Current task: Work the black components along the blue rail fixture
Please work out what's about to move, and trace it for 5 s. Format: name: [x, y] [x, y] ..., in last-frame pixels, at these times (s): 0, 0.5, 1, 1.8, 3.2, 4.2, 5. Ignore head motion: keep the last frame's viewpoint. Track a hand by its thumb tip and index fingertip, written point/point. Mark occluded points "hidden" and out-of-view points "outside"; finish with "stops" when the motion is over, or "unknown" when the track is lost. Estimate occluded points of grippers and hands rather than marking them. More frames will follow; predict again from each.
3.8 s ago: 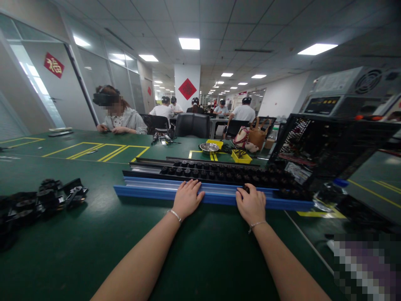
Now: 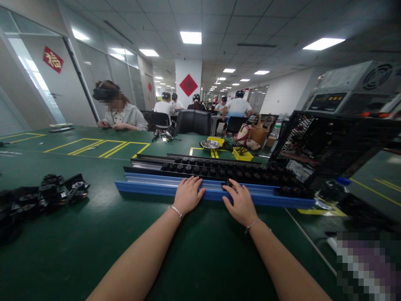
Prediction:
small black component: [229, 184] [225, 185] [221, 185] [219, 185] [212, 185] [206, 183] [201, 183]
left hand: [205, 188]/[203, 180] [205, 189]/[203, 180] [205, 188]/[203, 180] [205, 189]/[203, 180] [210, 197]/[212, 181] [210, 199]/[213, 184] [205, 199]/[207, 184]
right hand: [225, 197]/[224, 187] [226, 196]/[228, 189] [224, 198]/[224, 189] [224, 199]/[222, 192] [213, 203]/[213, 194] [215, 208]/[212, 202] [217, 207]/[213, 203]

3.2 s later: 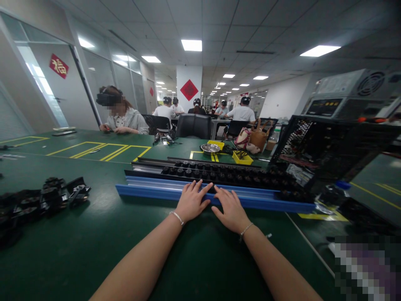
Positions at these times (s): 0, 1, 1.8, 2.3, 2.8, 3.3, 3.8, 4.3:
small black component: [212, 189] [206, 187] [201, 187] [198, 186] [196, 186] [194, 186] [193, 186] [189, 186]
left hand: [210, 201]/[212, 184] [210, 203]/[212, 187] [205, 203]/[207, 188] [203, 204]/[204, 187] [202, 206]/[202, 187] [200, 206]/[199, 186] [199, 207]/[199, 186] [196, 206]/[194, 186]
right hand: [213, 207]/[213, 198] [215, 212]/[212, 206] stops

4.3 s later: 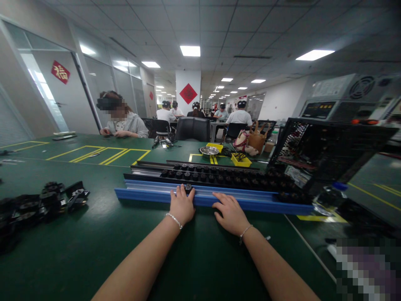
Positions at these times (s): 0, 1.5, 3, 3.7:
small black component: [187, 189] [176, 187] [159, 185] hidden
left hand: [195, 209]/[193, 189] [186, 206]/[181, 187] [171, 197]/[166, 187] unknown

